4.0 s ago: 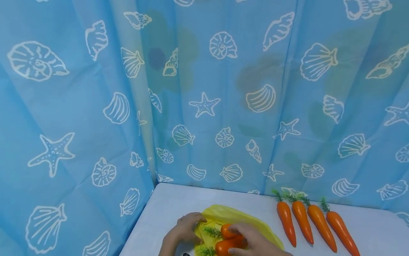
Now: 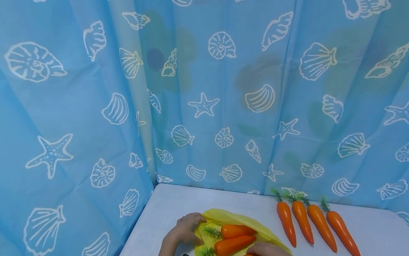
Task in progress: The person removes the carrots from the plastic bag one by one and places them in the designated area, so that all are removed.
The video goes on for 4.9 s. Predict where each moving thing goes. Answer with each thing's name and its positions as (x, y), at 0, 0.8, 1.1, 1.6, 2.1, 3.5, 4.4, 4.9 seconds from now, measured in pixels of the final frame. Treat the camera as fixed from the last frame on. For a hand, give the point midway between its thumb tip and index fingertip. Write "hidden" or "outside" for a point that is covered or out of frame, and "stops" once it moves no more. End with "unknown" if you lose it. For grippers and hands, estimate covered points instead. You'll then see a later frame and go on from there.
orange toy carrot with green leaves: hidden (246, 245) (246, 237) (244, 221) (256, 216) (296, 222) (312, 241) hidden

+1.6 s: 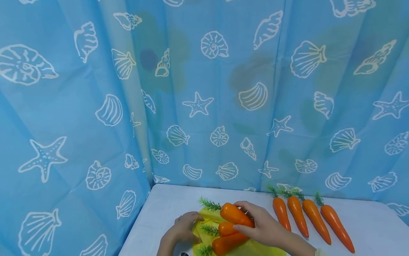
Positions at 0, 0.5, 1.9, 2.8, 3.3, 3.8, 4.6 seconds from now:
orange toy carrot with green leaves: (239, 217) (250, 213) (290, 217) (306, 235) hidden hidden (301, 245)
right hand: (234, 212) (242, 204) (285, 209) (302, 231) unknown

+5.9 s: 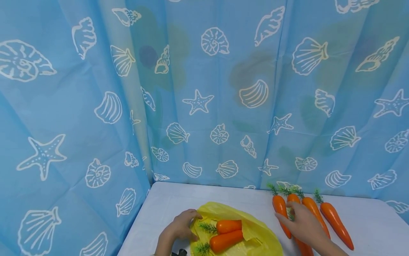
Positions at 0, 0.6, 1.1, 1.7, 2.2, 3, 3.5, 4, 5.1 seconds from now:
right hand: (279, 207) (268, 205) (260, 206) (248, 206) (241, 206) (224, 228) (222, 238) (222, 244) (221, 228)

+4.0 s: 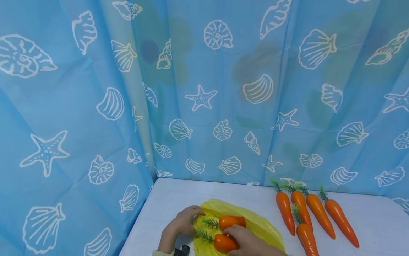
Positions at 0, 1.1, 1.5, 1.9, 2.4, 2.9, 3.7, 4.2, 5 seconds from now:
orange toy carrot with green leaves: (230, 245) (229, 229) (229, 229) (230, 228) (238, 210) (255, 207) (284, 213) (301, 218) (312, 221)
right hand: (225, 241) (224, 225) (223, 225) (224, 223) (233, 205) (248, 202) (278, 207) (296, 212) (309, 222)

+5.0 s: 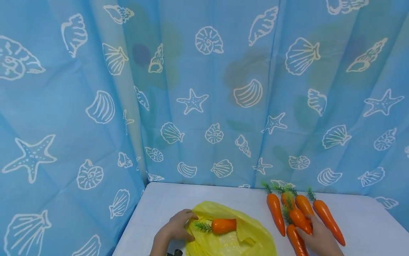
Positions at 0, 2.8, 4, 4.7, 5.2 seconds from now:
orange toy carrot with green leaves: (301, 221) (313, 238) stops
right hand: (299, 222) (310, 230) (267, 197) (250, 203) (240, 205)

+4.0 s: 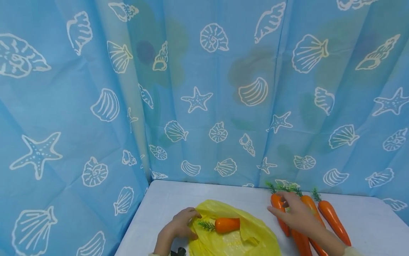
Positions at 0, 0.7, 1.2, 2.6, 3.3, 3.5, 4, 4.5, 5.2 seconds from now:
orange toy carrot with green leaves: (228, 225) (228, 225) (228, 225) (228, 225) (228, 225) (228, 226) (229, 228) (227, 221) (226, 211)
right hand: (271, 197) (254, 203) (244, 205) (221, 214) (228, 217) (228, 219) (229, 226) (225, 220) (222, 209)

